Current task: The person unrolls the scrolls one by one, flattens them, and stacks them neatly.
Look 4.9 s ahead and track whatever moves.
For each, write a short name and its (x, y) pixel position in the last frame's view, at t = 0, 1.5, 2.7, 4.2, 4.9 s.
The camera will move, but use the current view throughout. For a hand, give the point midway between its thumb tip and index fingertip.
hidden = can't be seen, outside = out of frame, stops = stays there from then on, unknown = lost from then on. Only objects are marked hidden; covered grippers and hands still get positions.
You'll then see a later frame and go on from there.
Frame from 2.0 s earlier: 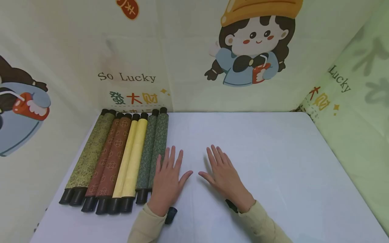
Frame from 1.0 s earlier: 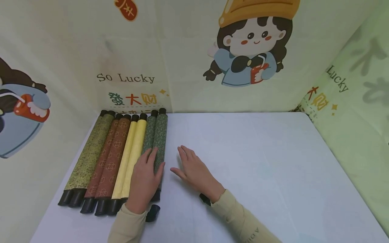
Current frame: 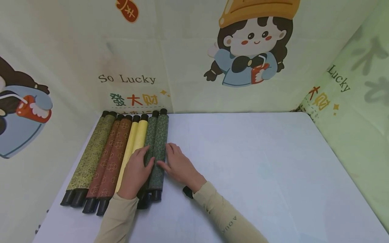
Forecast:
dark green patterned scroll: (155, 154) (156, 154) (157, 153) (166, 153) (178, 154)
left hand: (149, 153) (148, 153) (148, 153) (159, 151) (171, 152)
right hand: (160, 154) (160, 154) (161, 152) (170, 151) (182, 152)

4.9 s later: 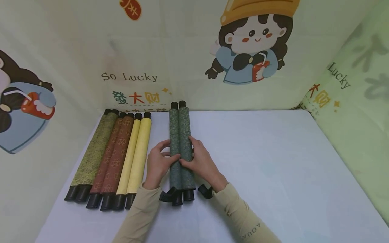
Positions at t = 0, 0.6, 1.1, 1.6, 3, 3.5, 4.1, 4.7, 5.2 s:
dark green patterned scroll: (181, 150) (188, 150) (197, 154) (204, 155) (206, 158) (207, 158) (208, 158) stops
left hand: (173, 149) (181, 149) (191, 152) (198, 154) (200, 157) stops
right hand: (184, 148) (191, 150) (201, 153) (208, 155) (211, 157) (214, 157) (216, 158) (216, 159) (223, 159)

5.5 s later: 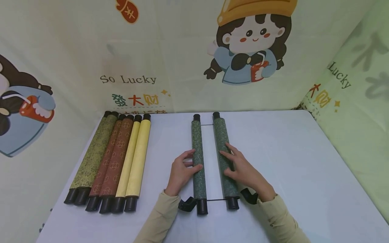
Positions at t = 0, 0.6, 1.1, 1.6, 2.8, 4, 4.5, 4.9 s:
dark green patterned scroll: (210, 160) (211, 159) (215, 159) (217, 159) (221, 160) stops
left hand: (199, 159) (198, 160) (199, 160) (200, 160) (198, 161) (194, 164) (187, 164) (186, 164)
right hand: (224, 161) (227, 160) (235, 159) (238, 159) (247, 159) (255, 161) stops

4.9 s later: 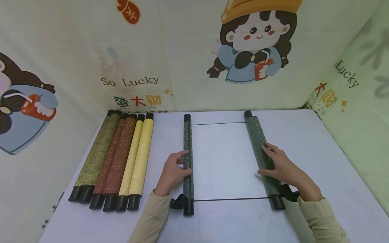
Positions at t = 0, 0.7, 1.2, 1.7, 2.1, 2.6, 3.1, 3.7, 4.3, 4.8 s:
dark green patterned scroll: (224, 159) (226, 160) (228, 160) (229, 160) (231, 159) (234, 160) (235, 159) (237, 159) (238, 159) (240, 159)
right hand: (261, 161) (269, 159) (275, 160) (278, 160) (280, 160) (288, 161) (293, 160) (295, 158) (297, 160) (305, 160)

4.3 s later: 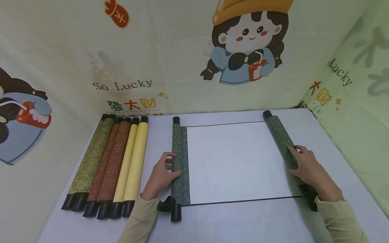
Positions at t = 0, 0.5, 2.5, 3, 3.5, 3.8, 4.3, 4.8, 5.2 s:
dark green patterned scroll: (233, 161) (236, 161) (244, 160) (244, 160) (244, 160) (244, 159) (247, 157) (252, 150) (258, 147)
left hand: (177, 165) (176, 165) (176, 165) (175, 165) (174, 163) (174, 162) (176, 159) (182, 151) (190, 148)
right hand: (292, 160) (300, 160) (319, 156) unknown

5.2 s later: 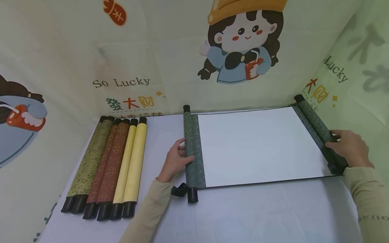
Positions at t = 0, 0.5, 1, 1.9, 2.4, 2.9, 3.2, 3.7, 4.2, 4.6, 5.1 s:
dark green patterned scroll: (256, 146) (260, 145) (262, 146) (264, 146) stops
left hand: (189, 148) (195, 147) (199, 148) (201, 148) (198, 148) (190, 149) (185, 148) (177, 149) (167, 150) (159, 151) (149, 151)
right hand: (336, 138) (338, 139) (339, 142) (339, 143) (331, 136) (309, 132) (295, 131) (269, 129) (247, 130) (227, 132) (210, 134)

